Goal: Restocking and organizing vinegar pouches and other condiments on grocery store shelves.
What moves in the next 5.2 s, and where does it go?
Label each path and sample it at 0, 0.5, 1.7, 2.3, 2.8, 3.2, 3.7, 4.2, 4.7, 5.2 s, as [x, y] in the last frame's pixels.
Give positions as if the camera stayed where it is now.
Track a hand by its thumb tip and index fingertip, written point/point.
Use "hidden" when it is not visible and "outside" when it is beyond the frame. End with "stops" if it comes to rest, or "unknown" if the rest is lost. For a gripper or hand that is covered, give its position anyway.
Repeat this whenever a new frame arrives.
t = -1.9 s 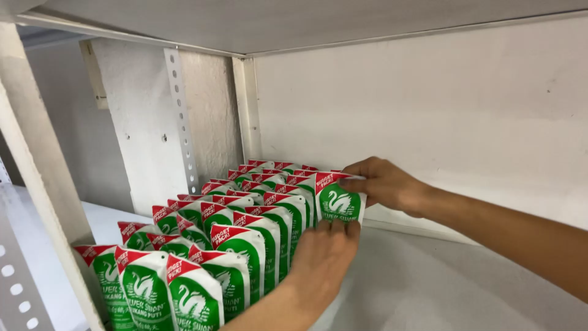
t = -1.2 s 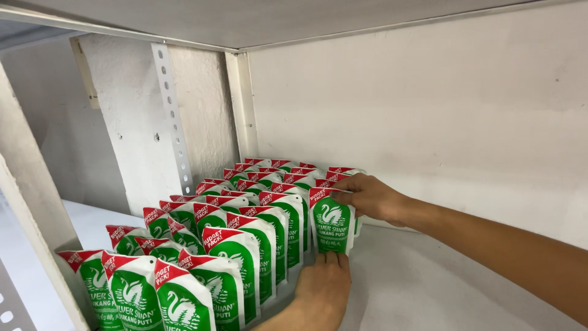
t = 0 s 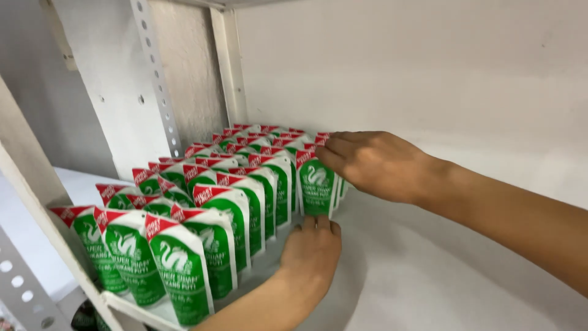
green and white vinegar pouch: [317, 183] [311, 252] hidden hidden hidden hidden hidden hidden hidden hidden
left hand: [317, 259]/[323, 227] outside outside outside outside outside outside outside outside outside
right hand: [347, 168]/[332, 152] outside outside outside outside outside outside outside outside outside

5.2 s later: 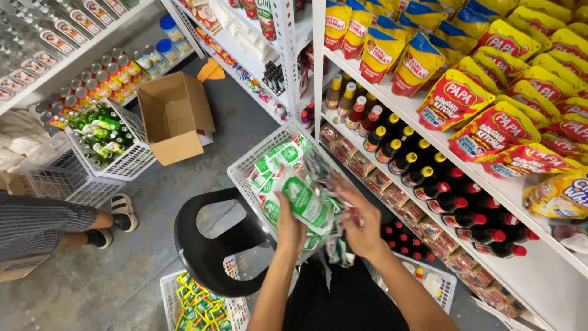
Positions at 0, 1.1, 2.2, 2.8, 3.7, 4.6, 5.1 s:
green and white vinegar pouch: [303, 200] [288, 185] [376, 210] [488, 238] hidden outside outside
left hand: [277, 193]/[289, 173] [251, 179]/[265, 150] [395, 247]/[367, 174] [429, 272]/[434, 233] unknown
right hand: [341, 210]/[339, 189] [329, 231]/[314, 218] [380, 203]/[377, 190] [568, 254]/[544, 218] unknown

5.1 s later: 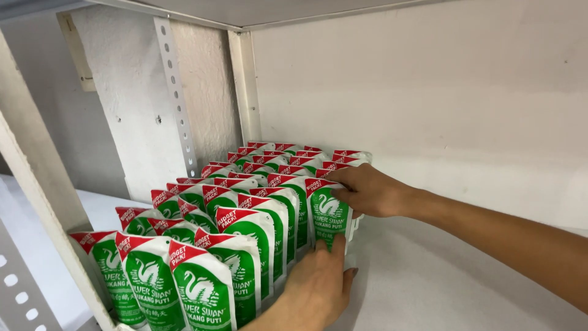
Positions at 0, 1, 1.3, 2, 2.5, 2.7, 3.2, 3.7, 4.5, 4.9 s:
green and white vinegar pouch: [328, 214] [329, 211] [335, 204] hidden hidden hidden hidden hidden hidden hidden
left hand: [350, 275]/[335, 246] [349, 279]/[334, 242] [349, 270]/[337, 255] outside outside outside outside outside outside outside
right hand: [328, 191]/[325, 184] [345, 197]/[352, 189] [374, 232]/[377, 201] outside outside outside outside outside outside outside

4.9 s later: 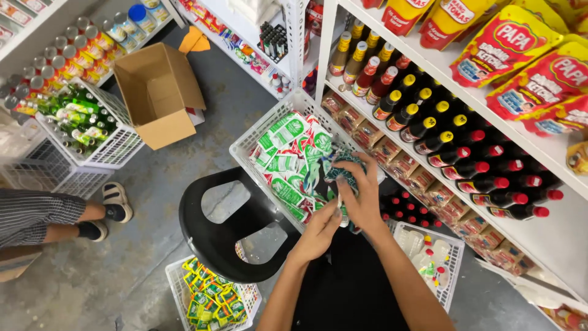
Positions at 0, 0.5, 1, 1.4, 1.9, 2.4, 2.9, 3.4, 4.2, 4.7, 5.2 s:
green and white vinegar pouch: [339, 202] [350, 188] [336, 164] [361, 184] [374, 179] [333, 157] [310, 169] [366, 211] outside hidden hidden
dark patterned cloth: [336, 175] [396, 169] [343, 192] [370, 229] [375, 210] [337, 201] [339, 217] [321, 177] stops
left hand: [341, 211]/[345, 206] [332, 210]/[339, 193] [321, 197]/[323, 176] [327, 195]/[342, 180] [369, 215]/[378, 177] [351, 186]/[317, 141] [291, 184]/[314, 162] [347, 233]/[360, 200] [490, 227]/[502, 181] unknown
right hand: [341, 178]/[340, 164] [403, 167]/[407, 146] [334, 222]/[329, 207] [390, 179]/[382, 166] [387, 177]/[373, 160] [340, 217]/[338, 193] [335, 204]/[333, 181] [382, 195]/[381, 187] outside unknown

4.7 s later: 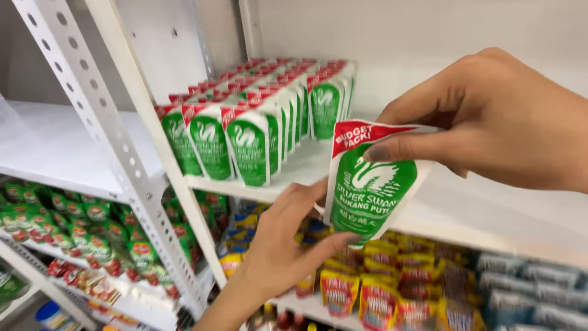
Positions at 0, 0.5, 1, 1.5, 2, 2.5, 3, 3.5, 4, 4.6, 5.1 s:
green and white vinegar pouch: [372, 183] [333, 94] [317, 114] [315, 115] [313, 116] [312, 116] [312, 112] [314, 113] hidden hidden hidden
left hand: [348, 242]/[332, 184] [311, 144]/[329, 124] [307, 159]/[313, 150] [311, 167]/[322, 149] [311, 168]/[322, 148] [315, 166]/[323, 147] [318, 162]/[317, 155] [326, 189]/[322, 168] outside outside outside
right hand: [372, 159]/[373, 152] [321, 73]/[327, 74] [308, 96]/[316, 99] [308, 96]/[315, 103] [316, 108]/[314, 95] [315, 107]/[313, 92] [314, 90]/[308, 70] [347, 182]/[331, 157] outside outside outside

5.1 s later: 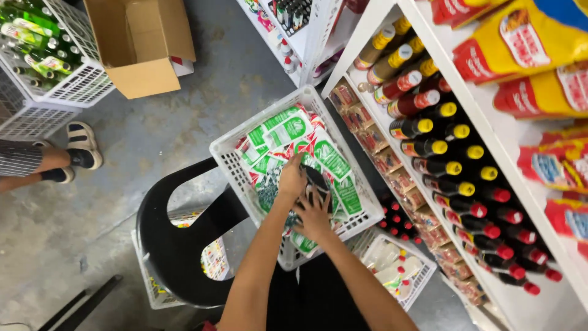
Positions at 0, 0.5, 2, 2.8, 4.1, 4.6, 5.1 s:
green and white vinegar pouch: hidden [303, 159] [348, 218] [331, 203] [377, 274] [407, 298] outside
dark patterned cloth: [296, 193] [316, 210] [371, 212] [360, 225] [318, 204] stops
left hand: [302, 169]/[302, 154] [321, 147]/[309, 138] [331, 228]/[333, 216] [308, 217]/[333, 209] [356, 302]/[379, 222] [375, 318]/[383, 277] outside/[529, 310]
right hand: [296, 227]/[291, 203] [327, 228]/[329, 207] [379, 210]/[371, 200] [339, 246]/[361, 208] [351, 294]/[379, 244] [432, 312]/[420, 279] outside

